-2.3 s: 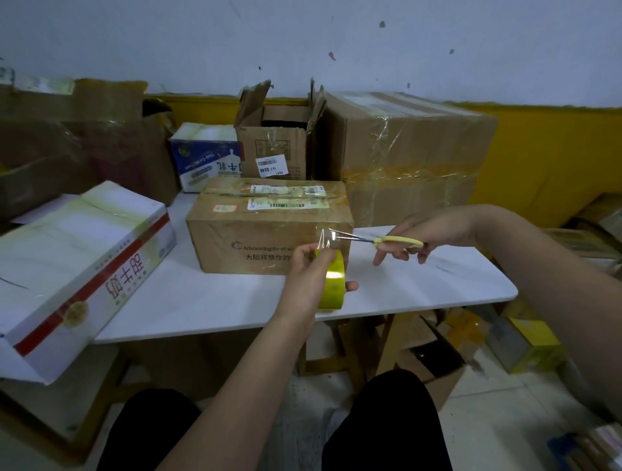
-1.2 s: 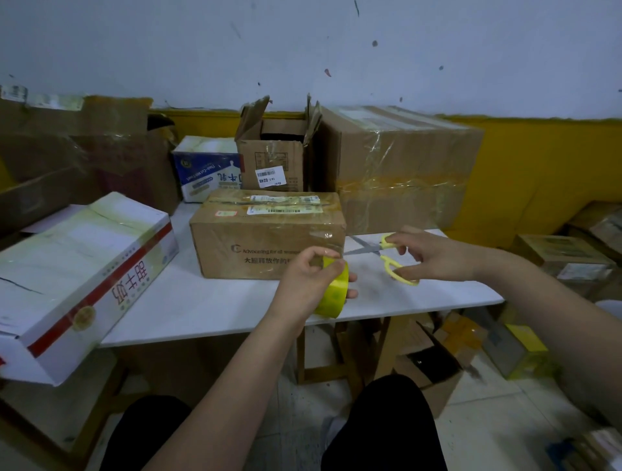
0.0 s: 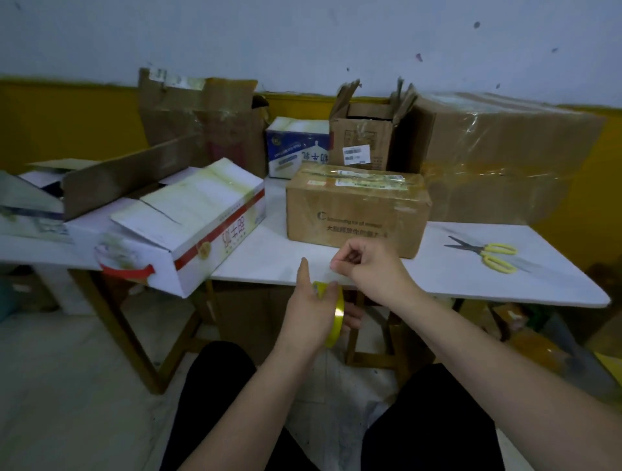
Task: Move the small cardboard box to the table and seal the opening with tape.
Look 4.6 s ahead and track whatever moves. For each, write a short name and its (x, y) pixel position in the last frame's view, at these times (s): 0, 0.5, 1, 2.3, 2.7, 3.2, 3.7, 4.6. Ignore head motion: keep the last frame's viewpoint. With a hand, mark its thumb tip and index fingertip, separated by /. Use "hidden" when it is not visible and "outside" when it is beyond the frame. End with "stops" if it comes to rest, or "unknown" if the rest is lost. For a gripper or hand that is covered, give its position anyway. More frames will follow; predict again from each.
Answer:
yellow tape roll: (330, 314) (319, 315) (312, 307) stops
small taped cardboard box with shipping labels: (357, 209) (357, 209) (357, 209) (357, 199) (419, 166) (537, 208) (524, 211) (520, 215)
left hand: (337, 280)/(313, 257) (314, 270)/(285, 252) (286, 261)/(260, 247) (319, 172)/(310, 180) (367, 154)/(355, 156) (447, 215)/(452, 200) (481, 254)/(440, 196) (398, 233)/(375, 219)
right hand: (329, 263)/(334, 267) (312, 266)/(320, 263) (330, 248)/(338, 240) (391, 172)/(412, 175) (487, 139)/(497, 150) (617, 180)/outside (607, 192)/(603, 204) (620, 193)/(604, 213)

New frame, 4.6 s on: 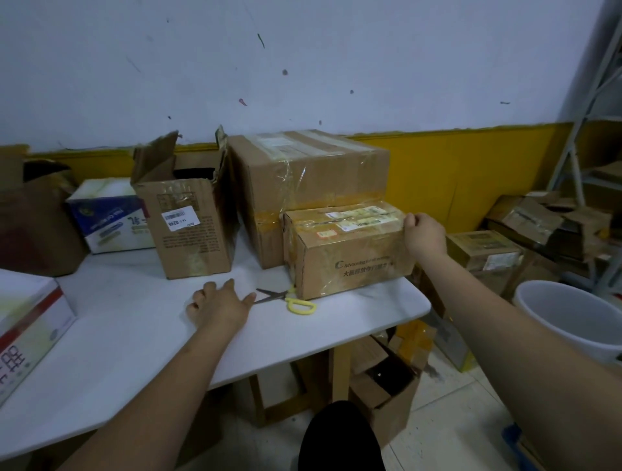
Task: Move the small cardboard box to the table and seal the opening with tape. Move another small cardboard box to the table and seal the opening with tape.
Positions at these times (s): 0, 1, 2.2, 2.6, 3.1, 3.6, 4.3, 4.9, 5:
cardboard box with red stripe and loose flaps: (188, 214) (188, 214) (190, 220) (150, 235) (138, 243) (139, 242) (151, 245) (154, 239) (153, 238)
left hand: (252, 290)/(228, 279) (307, 290)/(288, 251) (154, 167)/(140, 161) (69, 178)/(77, 180) outside (102, 208)/(123, 202) (138, 208)/(140, 220) (137, 202)/(133, 212) (129, 214)/(121, 200)
right hand: (412, 212)/(409, 229) (376, 221)/(395, 213) (175, 199)/(178, 181) (168, 147)/(158, 132) (153, 171)/(172, 162) (127, 185)/(152, 199) (153, 215)/(159, 209) (143, 201)/(145, 201) (148, 217)/(146, 194)

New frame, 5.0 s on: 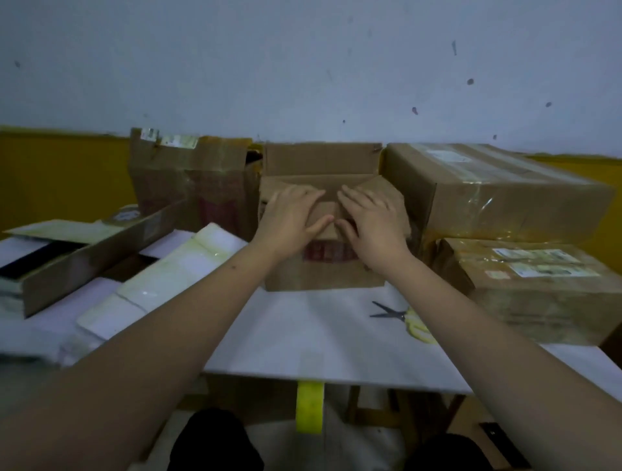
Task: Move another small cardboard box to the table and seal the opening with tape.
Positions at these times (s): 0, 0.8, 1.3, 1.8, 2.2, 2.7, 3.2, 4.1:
yellow tape roll: (310, 407) (306, 435) (319, 426) (363, 239) (347, 240) (348, 250) (341, 253) (330, 286)
left hand: (329, 213)/(320, 198) (321, 395)/(321, 401) (335, 370)/(335, 377) (387, 202)/(354, 199) (355, 213)/(331, 190) (355, 219)/(321, 197) (348, 234)/(331, 215) (333, 234)/(328, 237)
right hand: (341, 218)/(340, 197) (346, 361)/(342, 379) (316, 349)/(313, 353) (348, 161)/(342, 179) (329, 185)/(328, 196) (323, 183)/(323, 198) (315, 180)/(324, 188) (314, 195)/(330, 211)

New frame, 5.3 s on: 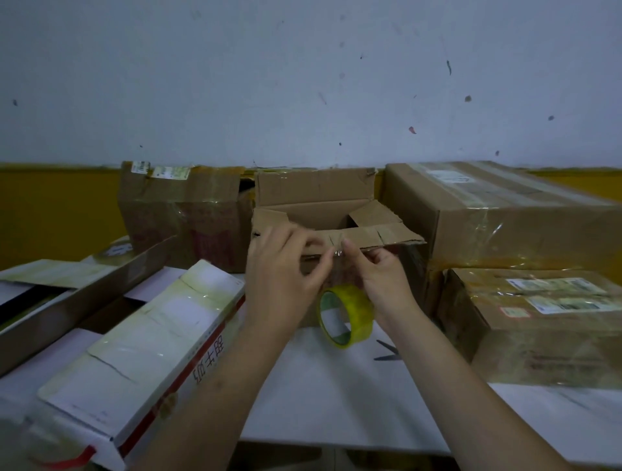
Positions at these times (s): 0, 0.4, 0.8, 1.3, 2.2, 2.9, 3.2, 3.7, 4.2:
yellow tape roll: (345, 316) (331, 267) (337, 254) (333, 275) (350, 278) (353, 280) (351, 280) (349, 280) (347, 284)
yellow-handled scissors: (394, 353) (394, 353) (394, 353) (394, 353) (413, 359) (417, 372) (415, 270) (329, 209) (328, 211)
left hand: (331, 246)/(317, 245) (341, 219)/(322, 232) (343, 220)/(330, 219) (339, 217)/(345, 181) (333, 239)/(336, 215) (353, 253)/(327, 252) (350, 249)/(340, 251) (355, 254)/(342, 250) (358, 254)/(345, 254)
right hand: (343, 240)/(341, 252) (340, 237)/(345, 224) (334, 232)/(322, 253) (325, 240)/(317, 262) (426, 355)/(423, 356) (426, 372)/(439, 373) (401, 287)/(417, 272) (322, 222)/(325, 220) (321, 223)/(321, 220)

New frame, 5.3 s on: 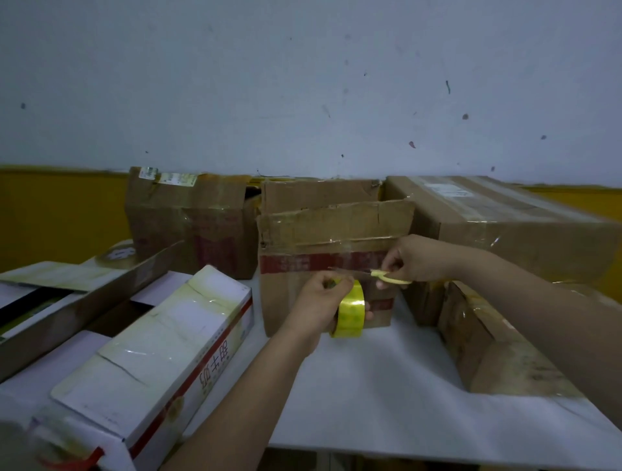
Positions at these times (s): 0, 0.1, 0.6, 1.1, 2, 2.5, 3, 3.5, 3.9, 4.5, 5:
yellow tape roll: (348, 308) (344, 321) (324, 364) (315, 367) outside outside outside outside hidden hidden hidden
yellow-handled scissors: (376, 275) (376, 287) (373, 334) (374, 357) stops
cardboard box with red stripe and loose flaps: (328, 264) (328, 264) (328, 264) (328, 264) (328, 264) (328, 264) (328, 264) (334, 264) (329, 269) (330, 269) (335, 278)
left hand: (355, 277)/(350, 280) (353, 289)/(349, 292) (341, 341)/(334, 330) (327, 339)/(323, 334) (285, 450)/(248, 407) (281, 426)/(250, 392) (270, 410)/(213, 392) (303, 256)/(301, 238) (334, 214)/(325, 219) (317, 212)/(318, 175) (307, 219)/(297, 226)
right hand: (374, 284)/(382, 286) (374, 299)/(380, 299) (361, 351)/(369, 347) (383, 341)/(393, 347) (277, 413)/(296, 429) (279, 406)/(308, 383) (290, 398)/(309, 368) (334, 289)/(350, 246) (331, 268)/(343, 232) (336, 229)/(336, 222) (364, 219)/(352, 227)

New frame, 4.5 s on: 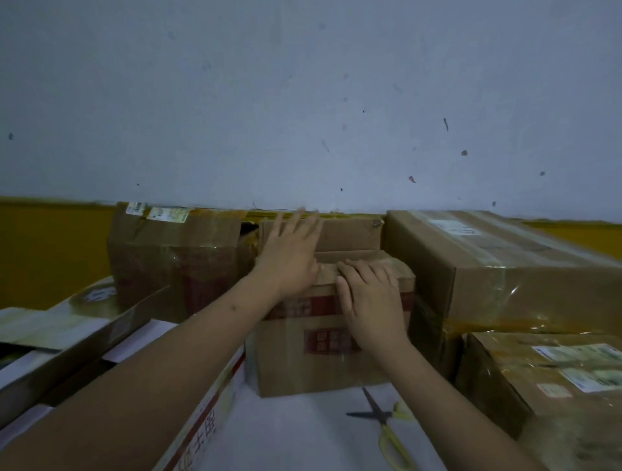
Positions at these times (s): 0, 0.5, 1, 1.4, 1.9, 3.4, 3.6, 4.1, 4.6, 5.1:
yellow tape roll: hidden hidden hidden hidden hidden outside outside outside (374, 268) (355, 245)
cardboard box with red stripe and loose flaps: (332, 316) (338, 327) (324, 333) (324, 336) (325, 335) (328, 351) (328, 351) (328, 351) (328, 351) (323, 330)
left hand: (319, 254)/(320, 214) (309, 264)/(297, 270) (314, 271)/(330, 259) (330, 296)/(340, 267) (322, 292)/(342, 287) outside outside outside (331, 206)/(347, 222) (348, 260)/(346, 249)
right hand: (341, 275)/(340, 266) (371, 262)/(357, 271) (339, 256)/(346, 244) (332, 260)/(337, 257) (330, 261)/(341, 252) outside outside outside (398, 197)/(384, 210) (357, 220)/(363, 220)

